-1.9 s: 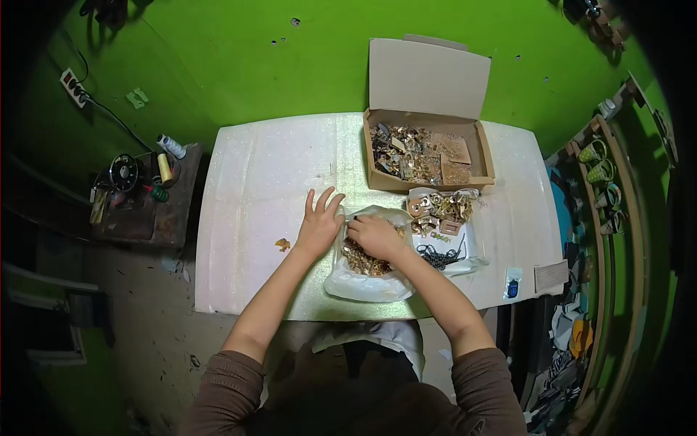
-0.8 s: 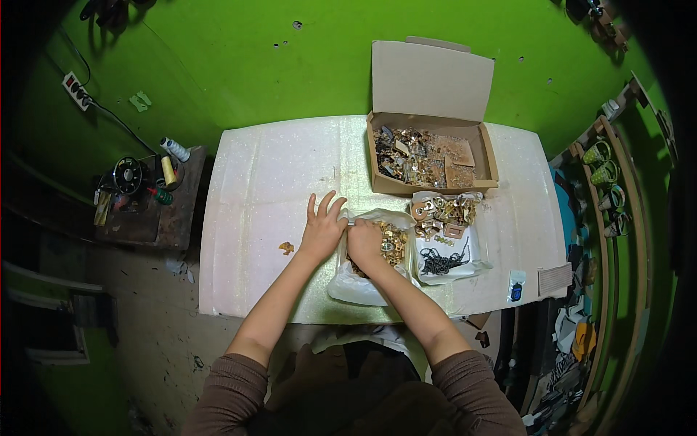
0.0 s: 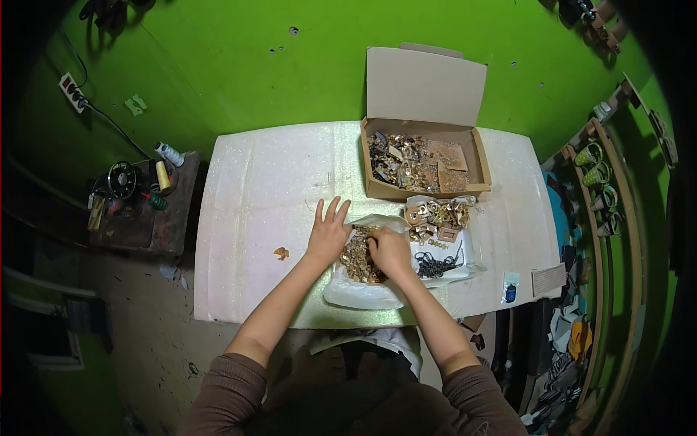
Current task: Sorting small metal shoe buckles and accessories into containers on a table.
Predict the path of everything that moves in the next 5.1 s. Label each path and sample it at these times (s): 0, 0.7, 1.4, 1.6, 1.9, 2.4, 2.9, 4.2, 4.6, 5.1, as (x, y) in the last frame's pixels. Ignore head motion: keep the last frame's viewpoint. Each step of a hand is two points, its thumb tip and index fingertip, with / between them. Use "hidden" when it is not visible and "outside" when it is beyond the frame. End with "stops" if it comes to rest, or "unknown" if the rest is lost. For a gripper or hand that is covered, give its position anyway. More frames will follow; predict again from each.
handful of small gold metal buckles and ornaments: hidden hidden hidden hidden hidden hidden hidden (394, 170) (397, 173) (408, 172)
left hand: (348, 234)/(347, 233) (348, 238)/(345, 234) (394, 242)/(393, 233) (412, 225)/(412, 215) (426, 185)/(425, 178) (412, 171)/(409, 166) (407, 157)/(406, 156) (377, 161)/(389, 152) (382, 163)/(393, 155) (394, 160)/(408, 158)
right hand: (373, 240)/(372, 237) (341, 257)/(340, 249) (401, 250)/(397, 242) (427, 229)/(421, 222) (445, 187)/(440, 177) (418, 200)/(409, 176) (430, 155)/(430, 157) (424, 204)/(415, 189) (422, 192)/(418, 186) (417, 158)/(411, 160)

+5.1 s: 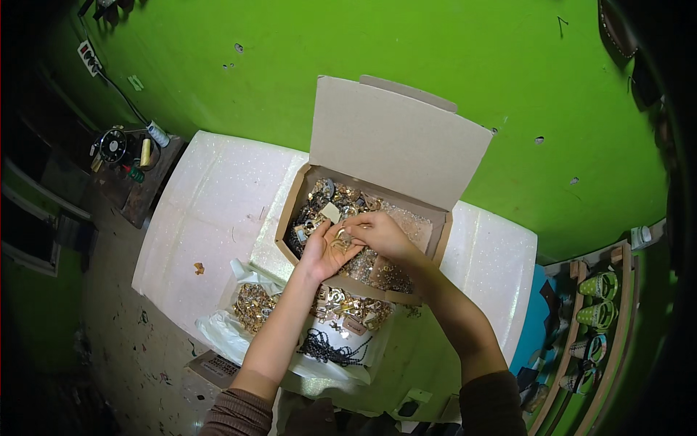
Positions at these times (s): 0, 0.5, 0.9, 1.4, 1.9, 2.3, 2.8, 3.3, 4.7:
left hand: (329, 220)/(349, 222) (329, 222)/(344, 220) (327, 223)/(342, 220) (327, 223)/(342, 221) (326, 223)/(341, 220) (326, 224)/(341, 221) (323, 225)/(338, 221) (322, 224)/(334, 223) (328, 221)/(341, 220)
right hand: (350, 229)/(346, 227) (367, 252)/(367, 238) (362, 273)/(361, 262) (358, 277)/(355, 256) (355, 274)/(355, 252) (352, 276)/(354, 258) (345, 236)/(345, 234) (340, 220)/(329, 218) (345, 237)/(343, 234)

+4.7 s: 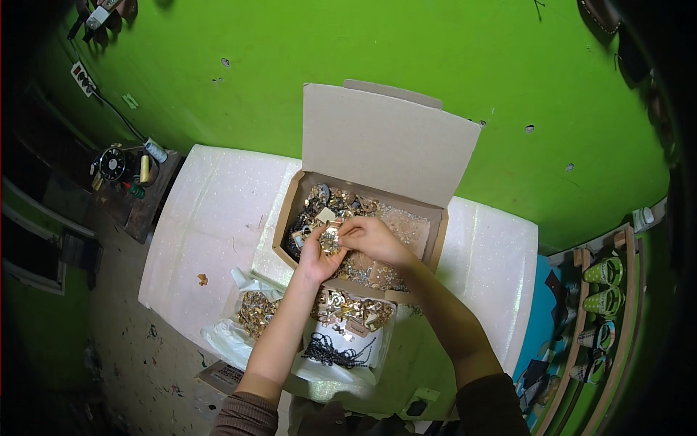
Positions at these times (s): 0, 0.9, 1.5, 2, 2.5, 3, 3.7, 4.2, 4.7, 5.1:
handful of small gold metal buckles and ornaments: (329, 240) (324, 288) (238, 310) (254, 315) (257, 313) (255, 312) (242, 301) (249, 310) stops
left hand: (326, 225)/(339, 223) (320, 271)/(334, 264) (236, 295)/(245, 292) (255, 299)/(269, 299) (256, 297)/(267, 296) (254, 296)/(266, 294) (240, 290)/(251, 285) (248, 295)/(260, 293) stops
right hand: (343, 240)/(341, 237) (377, 281)/(370, 271) (271, 314)/(271, 306) (249, 325)/(252, 310) (256, 309)/(254, 306) (250, 310)/(249, 303) (275, 318)/(273, 309) (250, 318)/(253, 306) (267, 317)/(269, 309) (241, 332)/(246, 325)

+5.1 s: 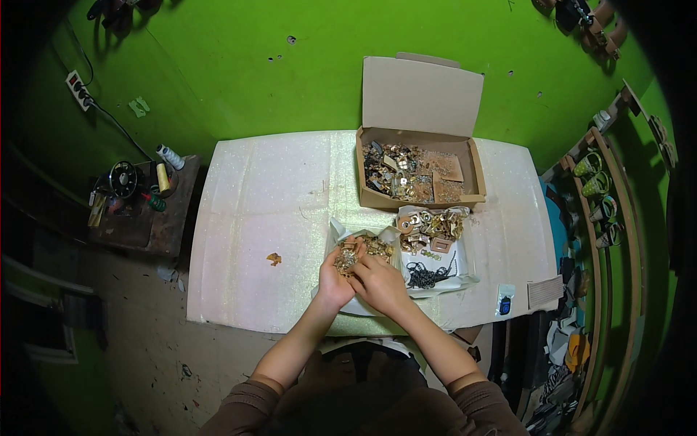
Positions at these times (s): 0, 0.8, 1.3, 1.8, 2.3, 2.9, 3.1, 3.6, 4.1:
handful of small gold metal buckles and ornaments: (345, 261) (342, 262) (344, 266) (346, 267) (340, 260) (338, 261) (342, 262) (350, 259) (361, 265)
right hand: (353, 281)/(355, 272) (377, 258)/(378, 253) (350, 273)/(349, 257) (359, 261)/(359, 253) (381, 252)/(370, 248) (386, 249)/(376, 237) (378, 252)/(372, 239) (375, 250)/(364, 245) (370, 249)/(363, 246)

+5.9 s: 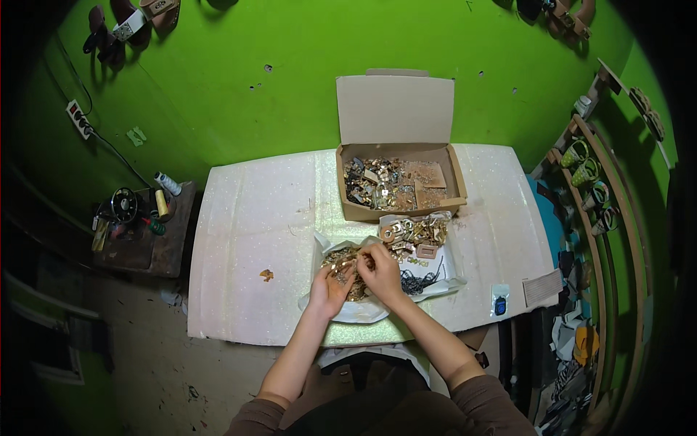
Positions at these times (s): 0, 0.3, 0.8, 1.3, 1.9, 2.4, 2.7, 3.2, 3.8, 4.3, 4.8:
rectangular gold buckle: (345, 265) (377, 256) (384, 264) (406, 256) (412, 248) hidden hidden hidden hidden hidden hidden
left hand: (332, 264)/(345, 259) (331, 261)/(340, 252) (368, 265)/(374, 266) (406, 267)/(398, 256) (409, 258)/(406, 243) (386, 249)/(381, 231) (385, 248)/(380, 233) (387, 244)/(382, 230) (389, 245)/(383, 229) (398, 248)/(394, 230) (402, 202)/(395, 192)
right hand: (361, 257)/(364, 254) (386, 258)/(387, 254) (395, 260)/(396, 256) (418, 260)/(413, 253) (423, 256)/(419, 243) (402, 235)/(402, 225) (400, 235)/(399, 226) (403, 238)/(400, 225) (401, 242)/(399, 224) (406, 248)/(404, 230) (438, 185)/(431, 178)

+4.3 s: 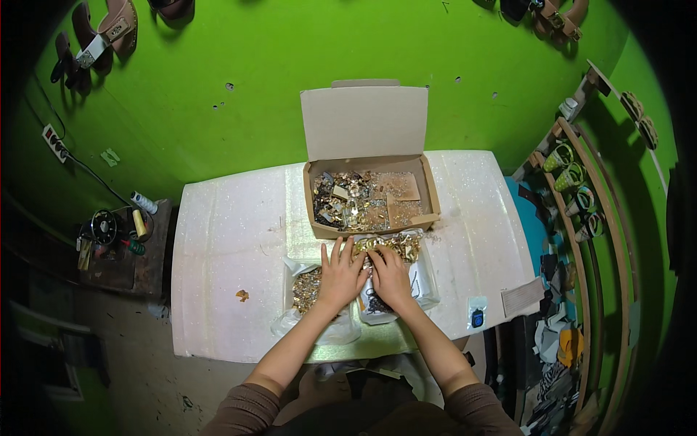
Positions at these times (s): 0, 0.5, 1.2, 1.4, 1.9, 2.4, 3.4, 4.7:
left hand: (367, 270)/(363, 251) (371, 223)/(364, 212) (375, 213)/(371, 205) (374, 213)/(370, 205) (377, 222)/(376, 217) (387, 235)/(390, 230) (370, 227)/(368, 225) (356, 203)/(358, 202)
right hand: (376, 268)/(373, 251) (409, 202)/(402, 195) (394, 223)/(380, 213) (397, 227)/(381, 218) (401, 217)/(392, 219) (409, 215)/(399, 216) (411, 214)/(396, 216) (375, 233)/(368, 224)

